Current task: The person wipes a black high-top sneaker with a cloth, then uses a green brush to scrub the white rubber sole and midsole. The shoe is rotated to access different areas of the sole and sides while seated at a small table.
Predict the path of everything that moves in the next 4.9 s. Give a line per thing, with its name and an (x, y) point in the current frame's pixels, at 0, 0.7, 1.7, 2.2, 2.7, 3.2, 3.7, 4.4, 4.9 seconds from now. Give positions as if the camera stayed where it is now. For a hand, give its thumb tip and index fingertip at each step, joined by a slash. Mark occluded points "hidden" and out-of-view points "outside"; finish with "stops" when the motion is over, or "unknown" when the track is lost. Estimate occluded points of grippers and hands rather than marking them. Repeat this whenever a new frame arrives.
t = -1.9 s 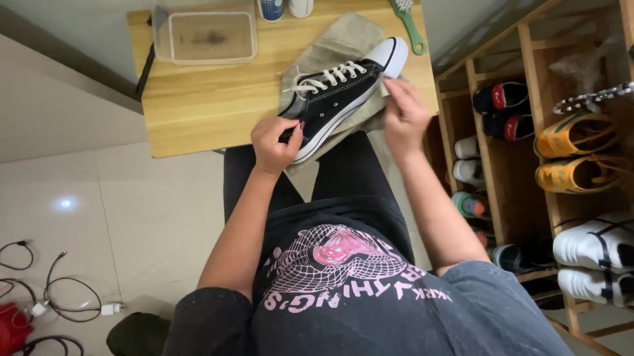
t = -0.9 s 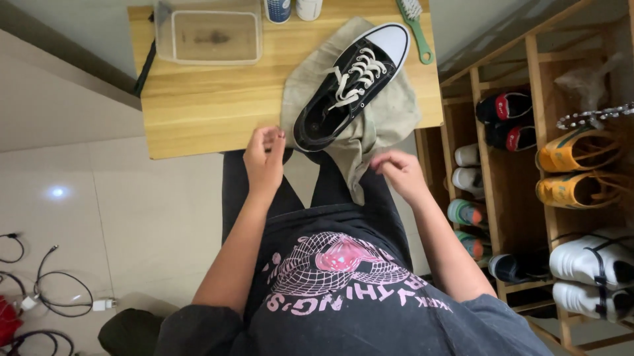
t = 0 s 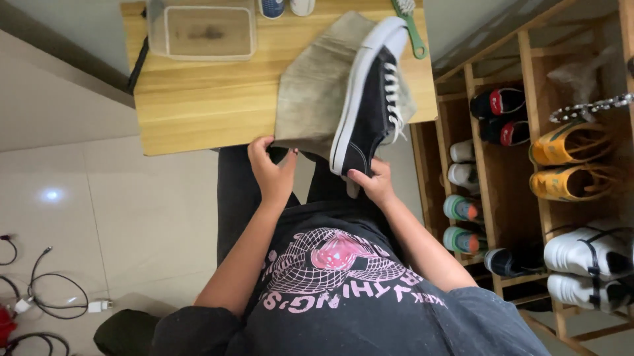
black canvas sneaker with white laces: (371, 97) (368, 97) (356, 102) (352, 101) (355, 103) (357, 97) (369, 87) (365, 71) (365, 66)
grey-beige cloth: (322, 91) (322, 92) (324, 93) (318, 97) (329, 105) (322, 91) (332, 103) (326, 82) (317, 90)
left hand: (293, 149)/(271, 140) (300, 145)/(293, 159) (340, 129)/(352, 126) (327, 118)/(313, 98) (333, 155)/(345, 156) (329, 131)/(344, 120) (313, 147)/(310, 132) (336, 144)/(354, 137) (273, 158)/(253, 133)
right hand: (350, 172)/(356, 172) (341, 175)/(349, 183) (372, 165)/(371, 168) (371, 166)/(371, 169) (371, 160)/(370, 166) (367, 157)/(370, 167) (385, 132)/(387, 144) (373, 114)/(379, 133) (360, 126)/(372, 143)

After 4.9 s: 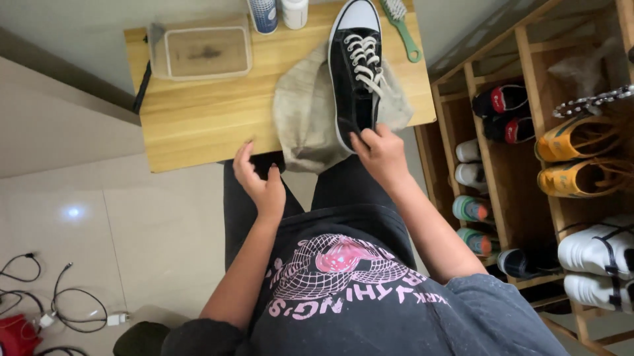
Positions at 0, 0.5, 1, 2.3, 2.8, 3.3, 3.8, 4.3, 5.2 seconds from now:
black canvas sneaker with white laces: (357, 73) (355, 77) (346, 92) (344, 88) (345, 90) (374, 80) (487, 139) (516, 226) (556, 229)
left hand: (272, 167)/(251, 144) (348, 142)/(322, 135) (356, 152)/(324, 139) (353, 145)/(358, 133) (333, 134)/(303, 115) (357, 159)/(340, 122) (411, 197)/(419, 155) (468, 260)/(457, 211) (432, 244)/(432, 220)
right hand: (355, 132)/(368, 148) (363, 130)/(382, 112) (360, 155)/(364, 123) (368, 140)/(358, 138) (362, 126)/(382, 101) (361, 160)/(382, 117) (433, 195)/(468, 165) (456, 244)/(470, 224) (527, 220)/(521, 213)

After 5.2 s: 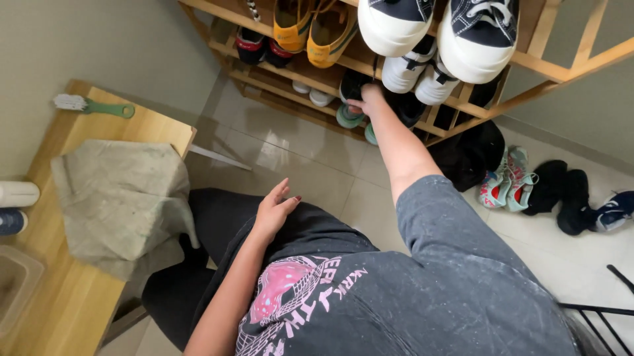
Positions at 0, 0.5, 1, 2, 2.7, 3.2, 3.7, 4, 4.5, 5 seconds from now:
black canvas sneaker with white laces: (355, 85) (317, 111) stops
black canvas sneaker with white laces: (408, 107) (408, 107) (398, 104) (72, 198) (55, 230) (45, 225) (64, 222) (10, 192) (34, 182) (19, 233)
grey-beige cloth: (124, 203) (124, 203) (124, 203) (142, 202) (112, 245) (75, 257) (115, 239) (98, 246) (120, 188) (138, 161)
left hand: (298, 200)/(289, 180) (296, 200)/(288, 182) (294, 201)/(288, 183) (124, 249)/(95, 248) (82, 274)/(85, 273) (130, 305)/(116, 315) (160, 283)/(158, 286) (108, 275)/(124, 282) (103, 207)/(92, 199) (89, 236)/(55, 233)
right hand: (361, 87)/(359, 85) (382, 114)/(396, 93) (388, 126)/(388, 116) (152, 241)/(156, 247) (130, 266)/(142, 274) (139, 247)/(149, 255) (162, 235)/(170, 247) (139, 203)/(144, 220) (142, 191)/(149, 204) (132, 234)/(143, 247)

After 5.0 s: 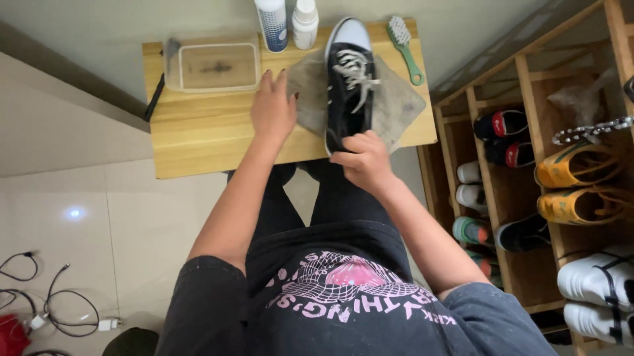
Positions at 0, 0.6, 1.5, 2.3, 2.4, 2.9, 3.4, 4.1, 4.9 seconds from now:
black canvas sneaker with white laces: (349, 87) (334, 93) (334, 93) (324, 92) (332, 91) (346, 113) (354, 126) (350, 121) (342, 115)
grey-beige cloth: (381, 104) (378, 103) (360, 125) (350, 137) (350, 137) (350, 137) (330, 87) (316, 83) (325, 82)
left hand: (292, 98)/(284, 72) (293, 112)/(279, 116) (287, 109)/(276, 96) (299, 134)/(279, 108) (305, 141)/(282, 101) (317, 172)/(305, 140) (306, 88)/(302, 60) (313, 150)/(298, 109) (321, 167)/(301, 132)
right hand: (344, 148)/(335, 162) (349, 171)/(361, 154) (320, 176)/(317, 169) (312, 241)/(310, 237) (315, 242)/(311, 234) (366, 119)/(394, 86) (359, 116)/(375, 99) (351, 103)/(369, 76) (359, 26)/(361, 12)

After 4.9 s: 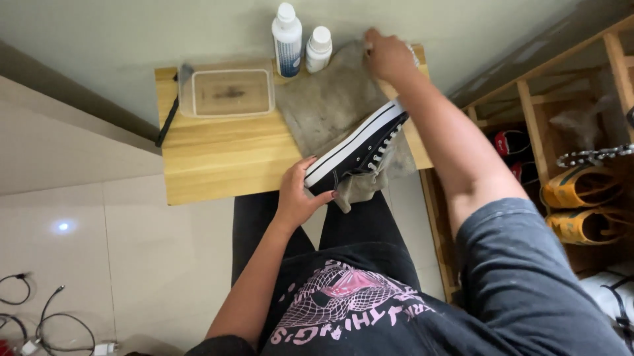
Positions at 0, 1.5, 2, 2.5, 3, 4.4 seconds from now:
black canvas sneaker with white laces: (361, 146) (346, 136) (349, 133) (346, 138) (345, 136) (345, 131)
grey-beige cloth: (337, 109) (321, 113) stops
green scrub brush: hidden (271, 50) (217, 72) (261, 74) (262, 104) (272, 65)
left hand: (335, 193)/(313, 158) (319, 172)/(306, 152) stops
right hand: (369, 54)/(370, 40) (304, 67)/(281, 52) (246, 80)/(223, 73) (288, 83)/(280, 77) (274, 100)/(271, 101) (292, 71)/(279, 67)

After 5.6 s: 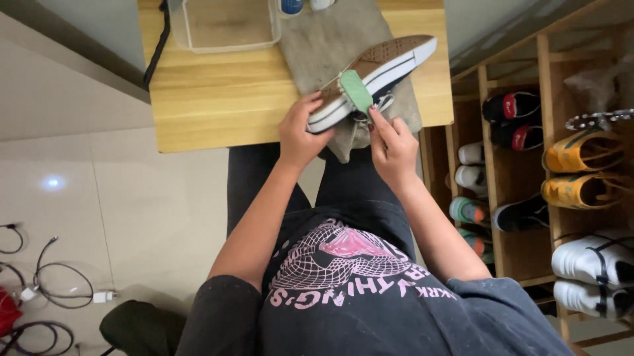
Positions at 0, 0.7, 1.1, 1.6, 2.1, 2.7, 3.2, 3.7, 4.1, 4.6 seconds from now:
black canvas sneaker with white laces: (371, 82) (361, 73) stops
green scrub brush: (363, 101) (375, 93) (356, 107) (374, 101) (350, 117) (335, 126) (349, 122) (371, 97) (355, 108) (365, 92)
left hand: (335, 123)/(322, 101) (324, 127)/(308, 91) (320, 128)/(309, 96) (322, 137)/(311, 100) (321, 134)/(311, 98) (320, 134)/(309, 97) (320, 134)/(309, 96) (316, 133)/(309, 93) (326, 128)/(307, 94) (319, 125)/(305, 93)
right hand: (375, 126)/(369, 111) (381, 120)/(378, 101) (366, 137)/(360, 120) (380, 128)/(376, 110) (360, 141)/(355, 126) (351, 146)/(343, 133) (359, 149)/(353, 133) (376, 125)/(372, 111) (367, 133)/(361, 119) (373, 119)/(368, 106)

